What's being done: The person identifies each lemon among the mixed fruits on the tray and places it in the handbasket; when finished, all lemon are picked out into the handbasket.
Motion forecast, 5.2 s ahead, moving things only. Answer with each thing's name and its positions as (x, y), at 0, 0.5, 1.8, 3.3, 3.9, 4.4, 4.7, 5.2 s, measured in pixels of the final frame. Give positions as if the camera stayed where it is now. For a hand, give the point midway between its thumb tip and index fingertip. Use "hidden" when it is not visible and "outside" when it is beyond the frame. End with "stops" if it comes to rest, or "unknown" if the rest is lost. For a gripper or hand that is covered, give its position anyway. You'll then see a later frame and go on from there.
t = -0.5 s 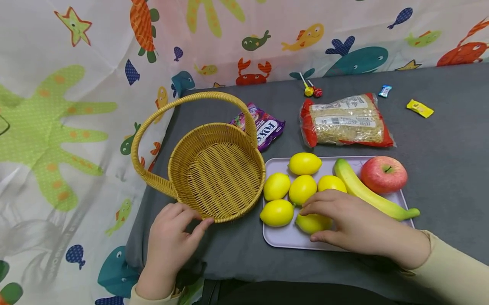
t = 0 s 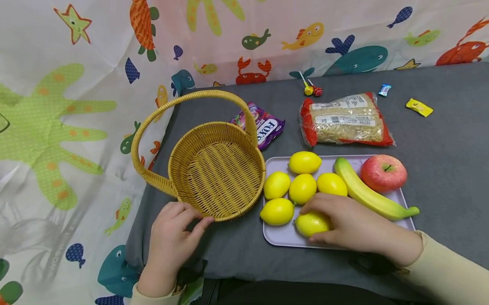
yellow lemon: (313, 225) (297, 211) (216, 204) stops
yellow lemon: (277, 212) (277, 212) (277, 212) (277, 212) (275, 219) (276, 225) (273, 221) (240, 186)
right hand: (304, 228) (290, 210) (211, 204) (268, 193) (269, 221) (269, 226) (267, 219) (235, 186)

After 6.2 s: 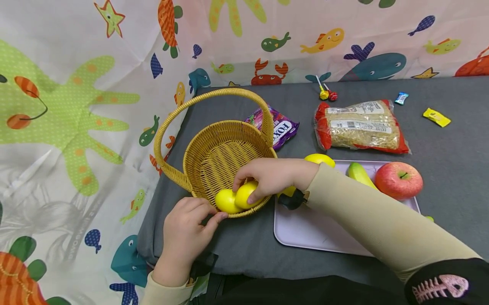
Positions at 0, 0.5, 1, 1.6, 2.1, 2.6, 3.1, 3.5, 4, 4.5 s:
yellow lemon: (248, 195) (240, 199) stops
yellow lemon: (316, 190) (316, 190) (316, 190) (316, 190) (316, 190) (316, 191) (313, 196) (312, 199) (306, 193) (260, 176)
right hand: (244, 197) (236, 202) (234, 204) (236, 189) (286, 175) (308, 193) (306, 197) (305, 201) (299, 193) (254, 176)

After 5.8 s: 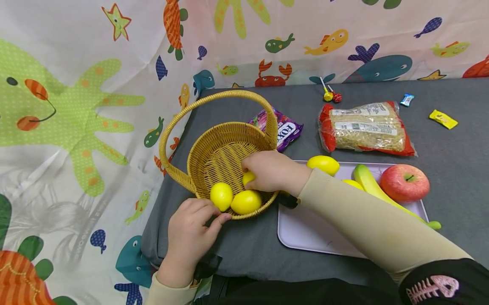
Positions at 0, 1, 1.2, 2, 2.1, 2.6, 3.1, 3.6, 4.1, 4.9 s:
yellow lemon: (254, 178) (261, 170) stops
yellow lemon: (293, 189) (293, 189) (293, 189) (294, 190) (293, 192) (292, 198) (295, 195) (257, 184) (252, 178) (255, 179)
right hand: (247, 180) (281, 161) (291, 170) (291, 192) (290, 194) (288, 200) (291, 193) (253, 183) (248, 179) (251, 175)

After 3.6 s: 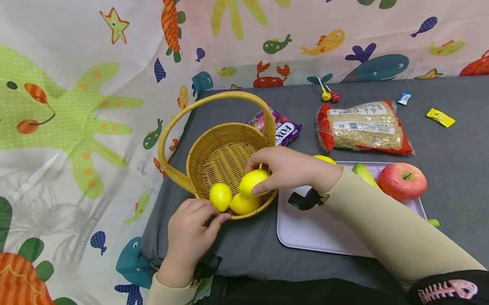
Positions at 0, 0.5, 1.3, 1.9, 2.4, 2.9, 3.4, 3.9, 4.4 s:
yellow lemon: (322, 164) (322, 164) (322, 164) (319, 167) (318, 167) (314, 162) (269, 167) (225, 170) (226, 173)
right hand: (252, 183) (247, 180) (249, 175) (307, 163) (312, 168) (307, 164) (265, 166) (221, 166) (220, 170)

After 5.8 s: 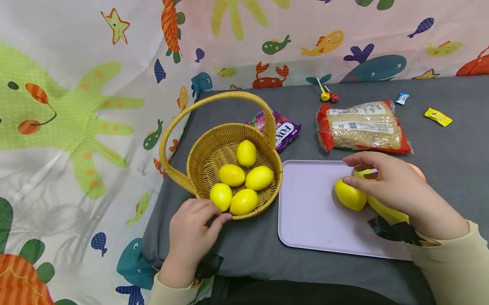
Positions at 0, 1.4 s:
yellow lemon: (351, 193) (262, 164)
right hand: (342, 170) (253, 164)

